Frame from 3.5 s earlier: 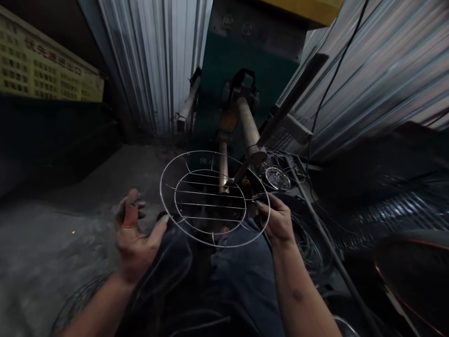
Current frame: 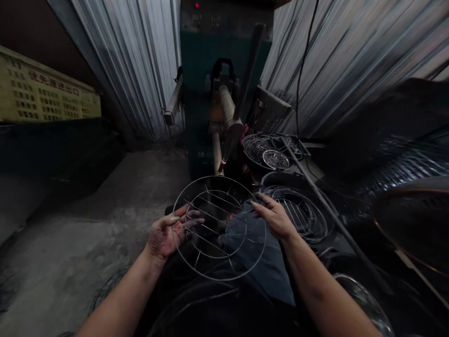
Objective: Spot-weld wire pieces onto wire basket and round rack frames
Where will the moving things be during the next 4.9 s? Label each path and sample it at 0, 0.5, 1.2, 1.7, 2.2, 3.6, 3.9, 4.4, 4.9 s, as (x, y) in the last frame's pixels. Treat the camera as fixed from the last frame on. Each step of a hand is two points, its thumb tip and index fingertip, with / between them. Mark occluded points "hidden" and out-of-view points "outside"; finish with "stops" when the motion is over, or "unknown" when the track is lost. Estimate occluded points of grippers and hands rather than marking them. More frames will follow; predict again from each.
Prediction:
round wire rack: (219, 227) (213, 207) (208, 189) (211, 192) (210, 194) (204, 187) (204, 187) (198, 185) (196, 178)
left hand: (179, 218)/(193, 207) (174, 177)/(189, 181) (176, 172)/(188, 165) (186, 178)/(208, 171) (186, 176)/(210, 169) (184, 166)/(210, 162) (184, 169)/(210, 163) (181, 170)/(202, 161) (176, 165)/(198, 156)
right hand: (252, 202)/(251, 195) (251, 189)/(247, 188) (252, 185)/(254, 183) (252, 193)/(253, 194) (259, 174)/(257, 176) (225, 152)/(225, 154) (227, 154)/(228, 153) (233, 163)/(235, 162) (230, 156)/(230, 157)

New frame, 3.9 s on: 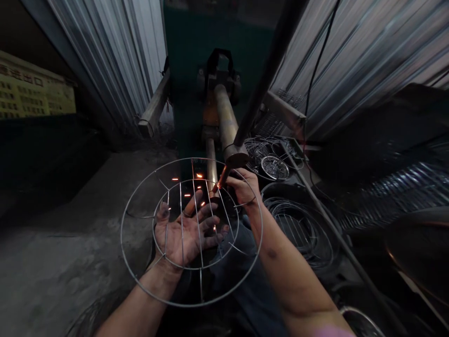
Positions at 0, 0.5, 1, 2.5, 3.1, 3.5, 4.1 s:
round wire rack: (194, 227) (187, 227) (184, 215) (193, 227) (194, 226) (195, 222) (202, 234)
left hand: (167, 201)/(203, 192) (162, 210)/(192, 190) (155, 201)/(188, 182) (193, 267)/(183, 196) (202, 261)/(191, 195) (221, 252)/(217, 216) (193, 207)/(225, 212)
right hand: (226, 178)/(227, 175) (234, 191)/(236, 189) (229, 182)/(230, 181) (225, 178)/(225, 175) (237, 198)/(239, 191) (248, 252)/(249, 247) (250, 209)/(250, 209)

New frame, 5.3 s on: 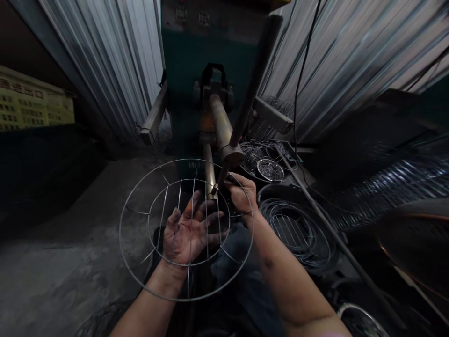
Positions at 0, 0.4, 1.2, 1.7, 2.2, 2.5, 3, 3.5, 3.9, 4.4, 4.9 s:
round wire rack: (188, 226) (189, 222) (193, 230) (185, 217) (185, 212) (185, 211) (187, 229) (188, 220) (192, 221) (193, 217) (193, 213)
left hand: (178, 207)/(199, 193) (179, 203)/(197, 191) (191, 215)/(197, 193) (183, 202)/(187, 185) (180, 200)/(187, 183) (180, 203)/(197, 188) (201, 223)/(191, 196) (201, 214)/(189, 191) (205, 212)/(191, 192) (199, 231)/(190, 198) (142, 282)/(127, 271)
right hand: (223, 181)/(220, 180) (220, 177)/(220, 181) (240, 204)/(242, 199) (227, 183)/(228, 183) (227, 183)/(227, 180) (237, 215)/(239, 209) (226, 186)/(226, 185) (222, 179)/(221, 176) (221, 177)/(221, 176) (220, 182)/(224, 177) (240, 209)/(244, 202)

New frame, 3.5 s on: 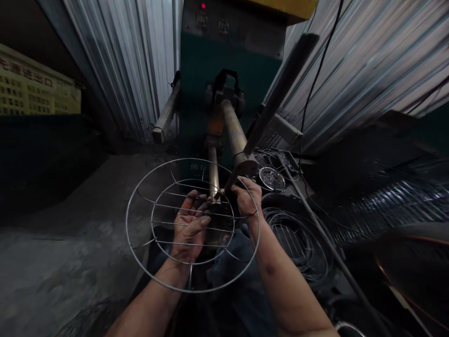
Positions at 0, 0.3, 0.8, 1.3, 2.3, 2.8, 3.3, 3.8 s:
round wire rack: (193, 223) (196, 224) (198, 220) (197, 216) (195, 221) (187, 231) (193, 224) (193, 221)
left hand: (208, 218)/(196, 193) (212, 217)/(197, 194) (204, 235)/(195, 200) (145, 284)/(136, 273) (163, 279)/(170, 277) (145, 297)/(153, 300) (155, 287)/(161, 293) (159, 271)/(158, 280)
right hand: (228, 184)/(228, 181) (228, 182)/(227, 180) (227, 186)/(230, 182) (247, 216)/(250, 209) (244, 213)/(248, 208) (240, 221)/(245, 214) (246, 216)/(252, 211) (245, 221)/(250, 216)

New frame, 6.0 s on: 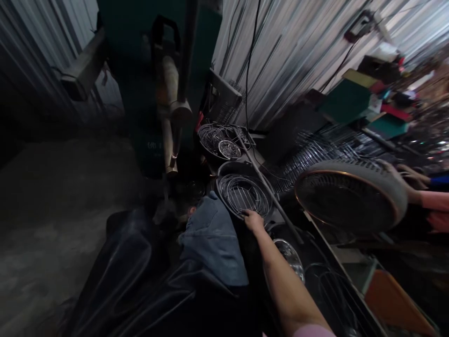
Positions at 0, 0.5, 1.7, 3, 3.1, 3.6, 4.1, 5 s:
round wire rack: (244, 198) (245, 201) (175, 223) (130, 199) (127, 199) (141, 201) (142, 203) (145, 194)
right hand: (242, 208)/(244, 205) (263, 210)/(263, 204) (207, 190)/(207, 183) (184, 171)/(184, 175) (185, 168)/(184, 172) (189, 147)/(188, 147) (180, 153)/(181, 152) (182, 156)/(183, 150)

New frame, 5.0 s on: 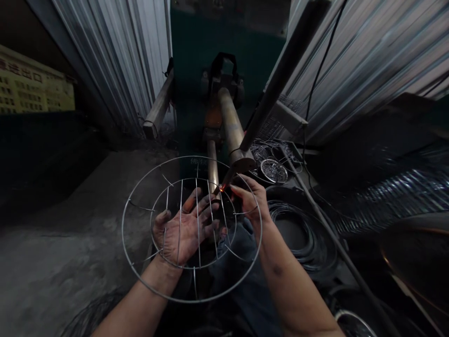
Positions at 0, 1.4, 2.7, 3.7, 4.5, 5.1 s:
round wire rack: (193, 225) (188, 216) (194, 226) (218, 242) (195, 236) (194, 234)
left hand: (171, 207)/(200, 189) (171, 218)/(197, 183) (219, 253)/(188, 193) (207, 222)/(235, 217) (197, 224)/(211, 202) (196, 221)/(208, 199)
right hand: (233, 189)/(234, 182) (245, 217)/(245, 207) (230, 184)/(230, 180) (251, 195)/(253, 189) (231, 186)/(232, 185) (227, 182)/(227, 178)

